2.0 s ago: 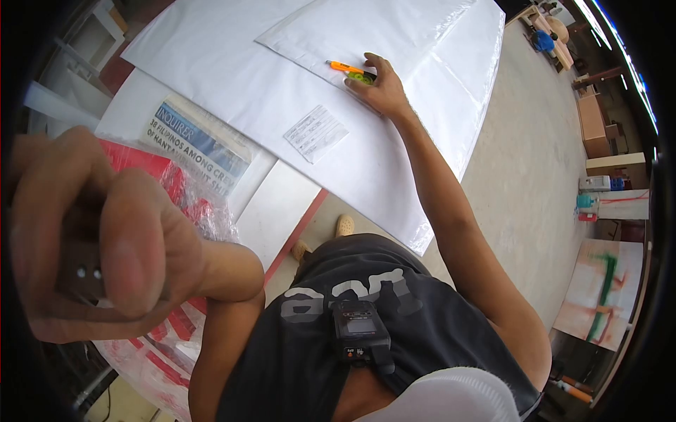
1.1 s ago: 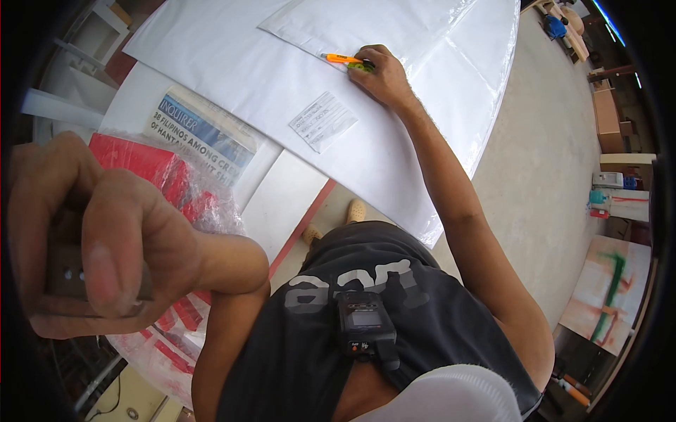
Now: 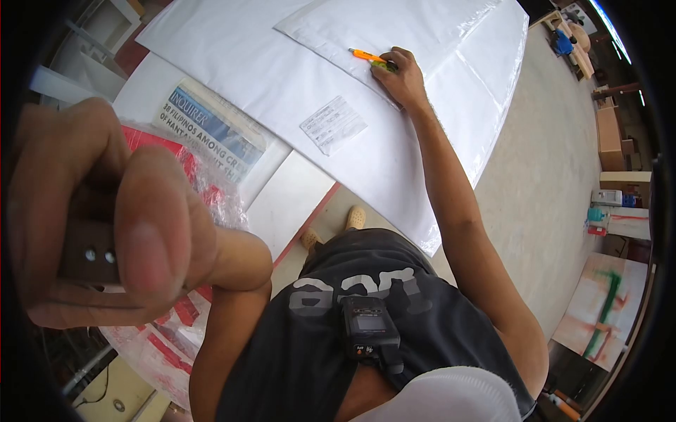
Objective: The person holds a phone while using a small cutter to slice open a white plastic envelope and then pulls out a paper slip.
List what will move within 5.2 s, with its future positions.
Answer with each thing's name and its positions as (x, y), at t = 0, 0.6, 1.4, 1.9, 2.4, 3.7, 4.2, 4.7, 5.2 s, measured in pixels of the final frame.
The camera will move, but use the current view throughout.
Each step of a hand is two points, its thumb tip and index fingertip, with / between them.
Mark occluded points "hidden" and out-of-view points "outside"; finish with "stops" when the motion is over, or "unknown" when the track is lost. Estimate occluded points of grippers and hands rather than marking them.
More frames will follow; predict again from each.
smartphone in brown case: (89, 249) (78, 291) (47, 277) (25, 265) (35, 258) (39, 269) (37, 269) (37, 268) (69, 276)

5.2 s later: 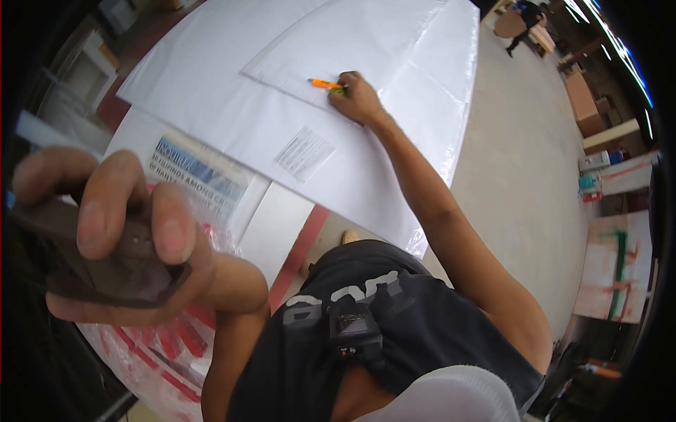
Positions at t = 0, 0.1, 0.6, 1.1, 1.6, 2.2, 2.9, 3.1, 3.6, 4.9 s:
smartphone in brown case: (95, 255) (104, 254) (92, 232) (107, 259) (97, 277) (106, 243) (112, 241) (117, 240) (105, 246) (70, 177)
left hand: (89, 335)/(30, 219) (95, 345)/(31, 247) (98, 354)/(43, 289) (83, 323)/(51, 283) (80, 308)/(33, 269) (78, 288)/(36, 239) (81, 283)/(41, 226) (86, 292)/(42, 242) (88, 293)/(43, 190) (56, 263)/(45, 134)

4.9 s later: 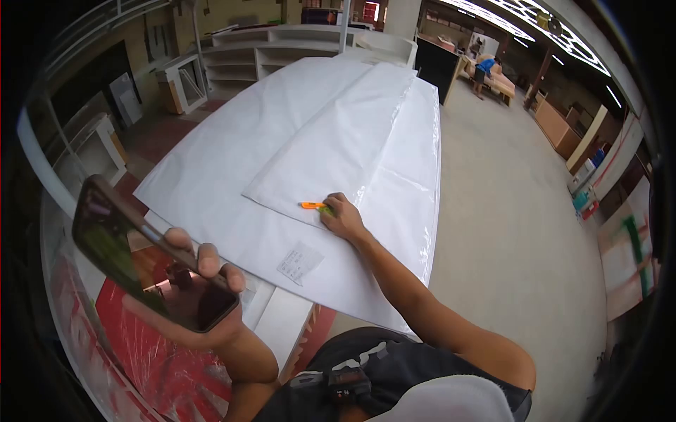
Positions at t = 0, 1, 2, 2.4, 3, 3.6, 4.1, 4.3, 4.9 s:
smartphone in brown case: (148, 258) (146, 266) (146, 270) (150, 267) (150, 263) (150, 260) (155, 254) (158, 258) (176, 274)
left hand: (124, 305)/(131, 227) (122, 309)/(127, 229) (132, 323)/(130, 243) (133, 318)/(132, 234) (133, 312)/(133, 232) (131, 309)/(134, 227) (138, 305)/(141, 224) (146, 310)/(141, 230) (152, 302)/(145, 229)

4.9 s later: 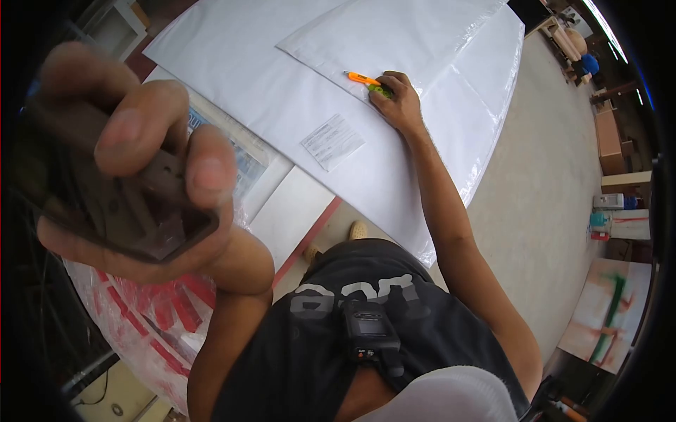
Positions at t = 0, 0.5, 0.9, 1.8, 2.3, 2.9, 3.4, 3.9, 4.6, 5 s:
smartphone in brown case: (111, 185) (109, 179) (85, 162) (90, 142) (78, 141) (48, 260) (45, 254) (47, 229) (75, 172) (67, 167)
left hand: (73, 259)/(48, 101) (77, 269)/(48, 108) (69, 251)/(48, 106) (69, 268)/(68, 74) (59, 251)/(67, 69) (65, 315)/(21, 210) unknown

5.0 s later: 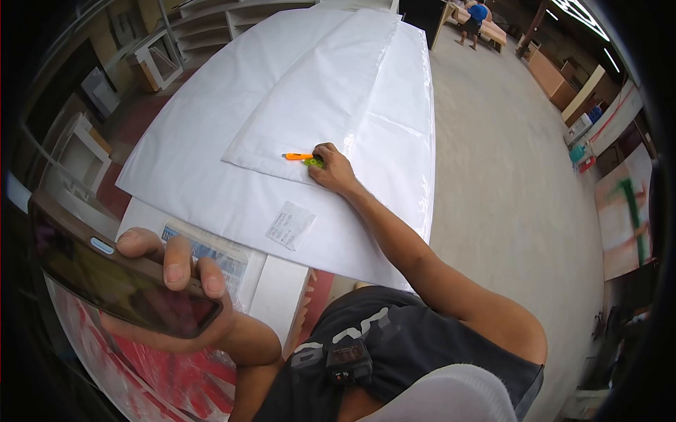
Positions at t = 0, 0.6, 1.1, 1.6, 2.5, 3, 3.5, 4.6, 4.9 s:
smartphone in brown case: (114, 274) (111, 279) (139, 313) (147, 304) (131, 305) (126, 301) (124, 295) (130, 298) (132, 298)
left hand: (111, 321)/(100, 237) (111, 322)/(95, 242) (143, 339)/(130, 308) (145, 346)/(122, 282) (128, 347)/(106, 276) (121, 341)/(101, 269) (118, 332)/(100, 270) (116, 341)/(94, 270) (123, 346)/(91, 261)

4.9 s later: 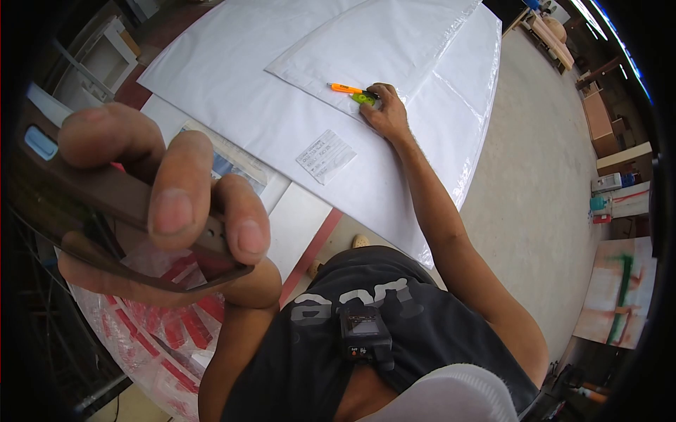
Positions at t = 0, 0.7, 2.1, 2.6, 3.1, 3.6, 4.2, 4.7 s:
smartphone in brown case: (116, 211) (116, 206) (119, 198) (126, 198) (127, 207) (125, 291) (124, 323) (123, 311)
left hand: (91, 295)/(61, 137) (85, 297)/(59, 190) (113, 324)/(84, 263) (122, 327)/(99, 287) (124, 306)/(109, 284) (97, 303)/(89, 300) (90, 316)/(102, 314) (88, 314)/(96, 305)

